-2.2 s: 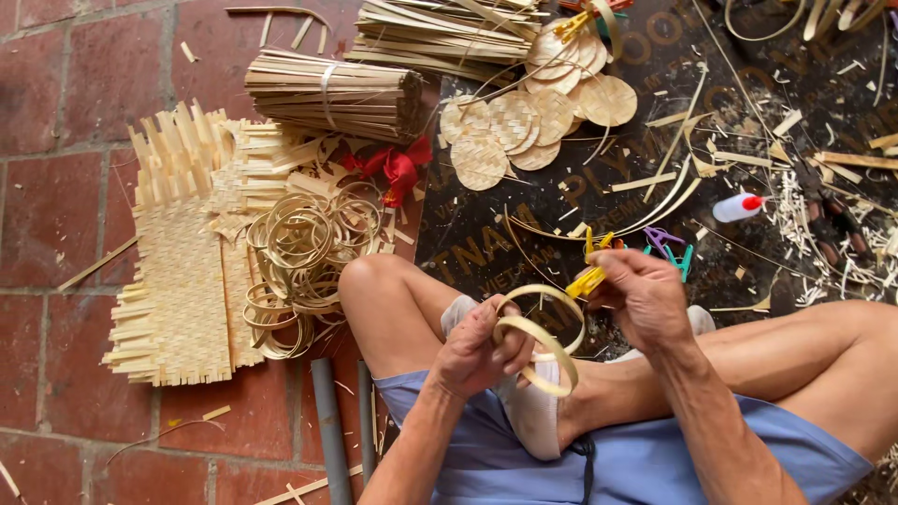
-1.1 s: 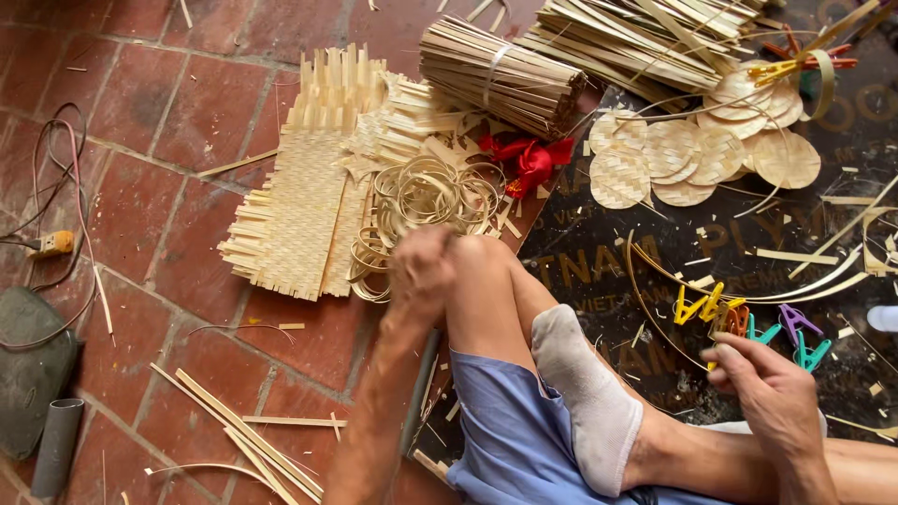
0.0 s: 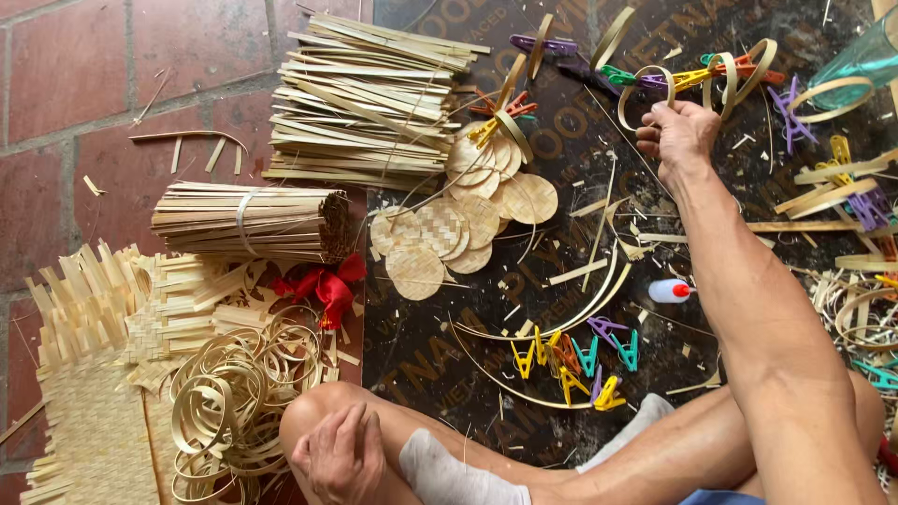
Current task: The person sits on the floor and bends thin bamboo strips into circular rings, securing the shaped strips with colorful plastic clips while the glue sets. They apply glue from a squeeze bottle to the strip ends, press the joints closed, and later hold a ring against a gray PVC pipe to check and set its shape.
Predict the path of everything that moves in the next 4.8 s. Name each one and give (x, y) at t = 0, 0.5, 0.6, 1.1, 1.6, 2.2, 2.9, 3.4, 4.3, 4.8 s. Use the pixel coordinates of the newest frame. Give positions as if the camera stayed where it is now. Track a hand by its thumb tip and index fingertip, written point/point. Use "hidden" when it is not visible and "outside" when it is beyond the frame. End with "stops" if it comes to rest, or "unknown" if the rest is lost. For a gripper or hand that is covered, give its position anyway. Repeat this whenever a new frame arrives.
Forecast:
bendable bamboo strip: (505, 383) (505, 383) (498, 387) (471, 470) (521, 502) outside outside outside outside outside
left hand: (372, 418)/(356, 408) (371, 441)/(359, 432) (368, 451)/(358, 442) (397, 462)/(416, 439) (381, 502)/(390, 486) outside outside outside outside outside
right hand: (653, 99)/(649, 101) (546, 410)/(550, 404) (535, 416)/(542, 412) (554, 498)/(547, 486) (633, 437)/(613, 416) outside outside outside outside outside

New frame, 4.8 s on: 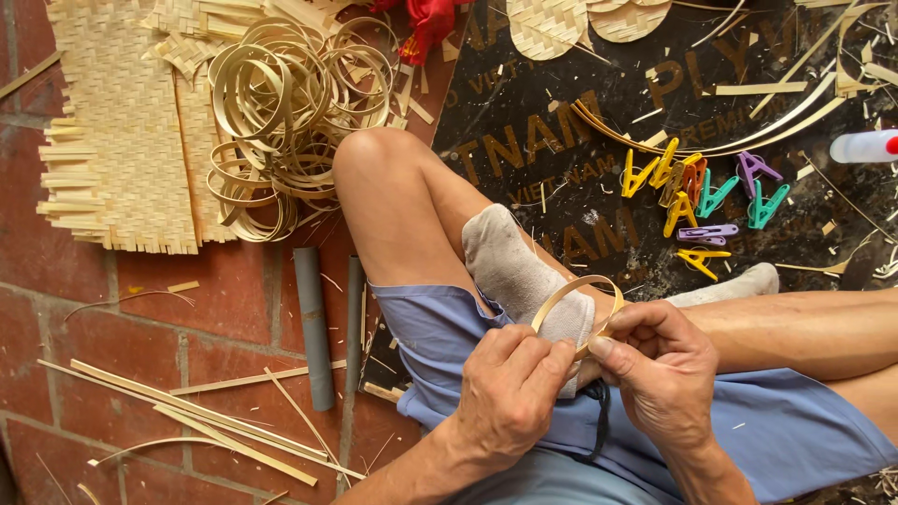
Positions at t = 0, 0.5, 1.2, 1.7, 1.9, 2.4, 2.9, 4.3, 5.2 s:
white glue bottle with red cap: (864, 146) (864, 146) (864, 146) (864, 146) (864, 146) (740, 253) (591, 360) (648, 338) outside
bendable bamboo strip: (577, 314) (581, 328) (571, 337) (553, 327) (552, 300) (529, 277) (521, 280) (550, 285) (525, 288)
left hand: (568, 371)/(571, 340) (586, 395)/(592, 365) (559, 398)/(555, 349) (556, 380)/(558, 350) (559, 350)/(561, 317) (528, 313)/(534, 283) (524, 321)/(531, 288) (562, 344)/(568, 308) (526, 340)/(535, 317)
right hand: (608, 345)/(619, 326) (614, 374)/(616, 335) (576, 386)/(562, 304) (854, 222)/outside (854, 165)/outside (721, 285)/(730, 235) (590, 387)/(589, 322) (704, 355)/(666, 311) (882, 153)/outside

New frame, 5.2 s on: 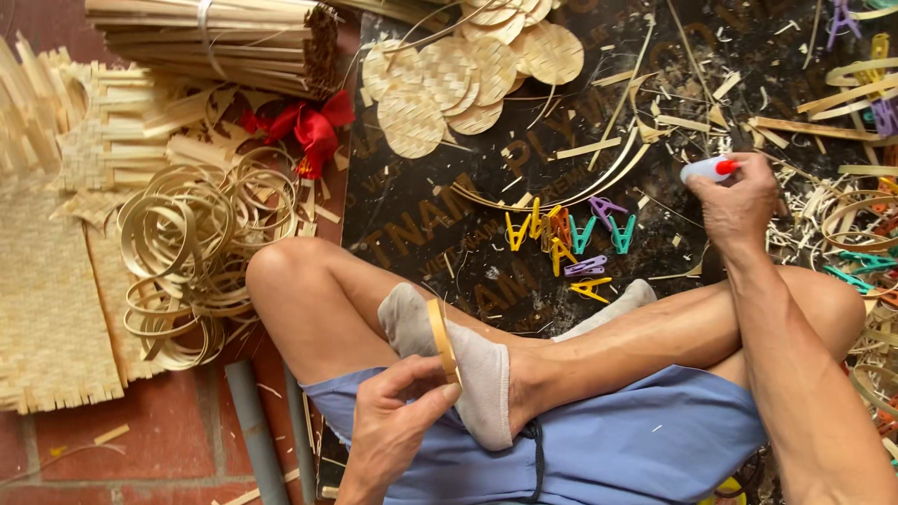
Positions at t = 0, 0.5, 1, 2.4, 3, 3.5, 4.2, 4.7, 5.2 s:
bendable bamboo strip: (443, 344) (440, 331) (445, 319) (472, 326) (476, 331) (454, 325) (470, 340) (132, 234) (107, 225)
teal plastic clip: (622, 233) (623, 227) (516, 328) (482, 377) (471, 377) (469, 347) (502, 343) (173, 233) (150, 215)
purple plastic clip: (606, 210) (606, 210) (606, 210) (611, 216) (469, 315) (459, 283) (493, 266) (103, 217) (76, 203)
left hand: (454, 391)/(458, 368) (447, 373)/(452, 350) (447, 363)/(456, 338) (457, 357)/(470, 318) (458, 349)/(471, 280) (444, 323)/(468, 243) (454, 329)/(463, 304) (146, 258)/(133, 253) (126, 247)/(110, 241)
right hand: (688, 175)/(723, 158) (640, 236)/(636, 229) (548, 334)/(526, 309) (611, 193)/(626, 198) (467, 304)/(464, 282) (479, 318)/(450, 290) (500, 302)/(478, 286) (602, 247)/(606, 230) (591, 246)/(594, 230)

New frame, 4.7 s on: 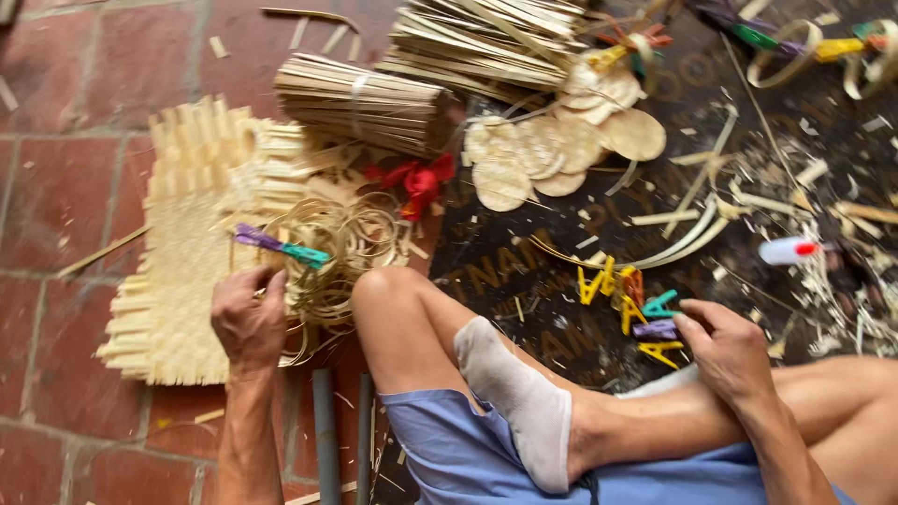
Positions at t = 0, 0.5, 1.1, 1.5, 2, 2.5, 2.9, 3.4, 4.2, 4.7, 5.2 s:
bendable bamboo strip: (278, 252) (265, 244) (894, 194) outside outside stops
bendable bamboo strip: (645, 262) (645, 262) (645, 262) (645, 262) (645, 262) (645, 262) (635, 280) (611, 361) (558, 428) (555, 438) (556, 440)
teal plastic clip: (305, 255) (293, 240) (897, 235) outside outside outside stops
purple plastic clip: (257, 237) (241, 225) (862, 170) outside outside (884, 217) stops
left hand: (282, 272)/(274, 267) (272, 262)/(262, 256) (862, 233)/(851, 223) outside outside (575, 367)/(582, 357) (580, 353)/(585, 337) (475, 355)/(488, 334) (496, 421)/(505, 418) (539, 449)/(543, 440) (539, 456)/(545, 446)
right hand: (675, 317)/(680, 301) (663, 315)/(667, 300) (652, 329)/(656, 318) (702, 348)/(719, 327) (673, 301)/(676, 296) (716, 252)/(707, 259) (738, 240)/(734, 235) (677, 335)/(680, 310) (617, 410)/(607, 409) (575, 448)/(569, 443) (580, 454)/(581, 451)

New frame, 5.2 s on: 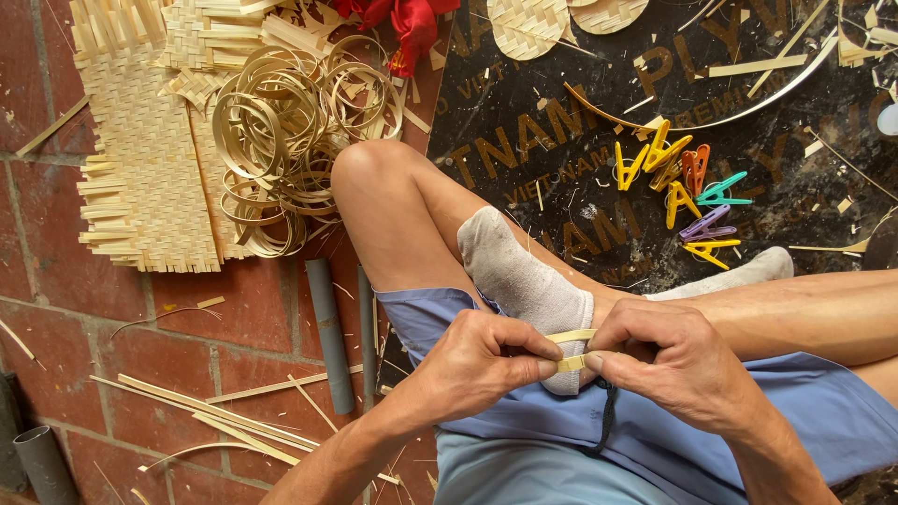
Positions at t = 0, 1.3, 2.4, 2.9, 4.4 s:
white glue bottle with red cap: (888, 121) (888, 121) (888, 121) (888, 121) (648, 320)
bendable bamboo strip: (571, 349) (578, 347) (551, 294) (521, 301) (539, 280)
left hand: (549, 368)/(557, 356) (553, 367)/(560, 356) (561, 346)/(559, 317) (538, 348)/(539, 318) (563, 331)/(566, 292)
right hand: (598, 362)/(599, 359) (620, 373)/(622, 351) (618, 342)/(604, 308) (853, 201)/(883, 181) (681, 343)/(661, 287)

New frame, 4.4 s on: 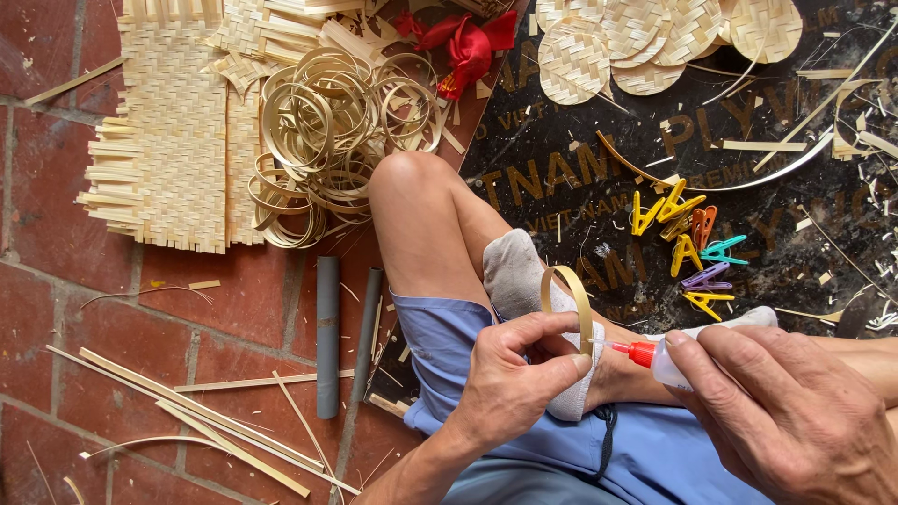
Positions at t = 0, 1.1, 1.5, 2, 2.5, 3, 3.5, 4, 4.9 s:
white glue bottle with red cap: (666, 361) (886, 217) (867, 211) stops
bendable bamboo strip: (567, 311) (553, 320) (548, 303) (554, 298) (555, 299) (564, 308) (581, 300) (587, 317) (593, 327)
teal plastic clip: (724, 251) (724, 251) (724, 251) (613, 334) (575, 346) (562, 365) (570, 350) (572, 359) (635, 351)
orange plastic clip: (703, 226) (703, 226) (703, 226) (703, 226) (703, 226) (703, 226) (648, 254) (577, 290) (629, 267)
left hand: (584, 362)/(588, 326) (554, 358)/(560, 323) (547, 349)/(553, 320) (550, 342)/(559, 319) (540, 343)/(553, 321) (537, 343)/(555, 325) (550, 316)/(577, 274) (561, 316)/(590, 229) (580, 300)/(596, 233)
right hand: (691, 386)/(684, 333) (852, 224)/(887, 206) (771, 281)/(787, 244) (652, 348)/(629, 319) (600, 369)/(575, 336) (718, 273)/(713, 256) (701, 220)/(708, 207) (587, 281)/(572, 262) (633, 313)/(641, 284)

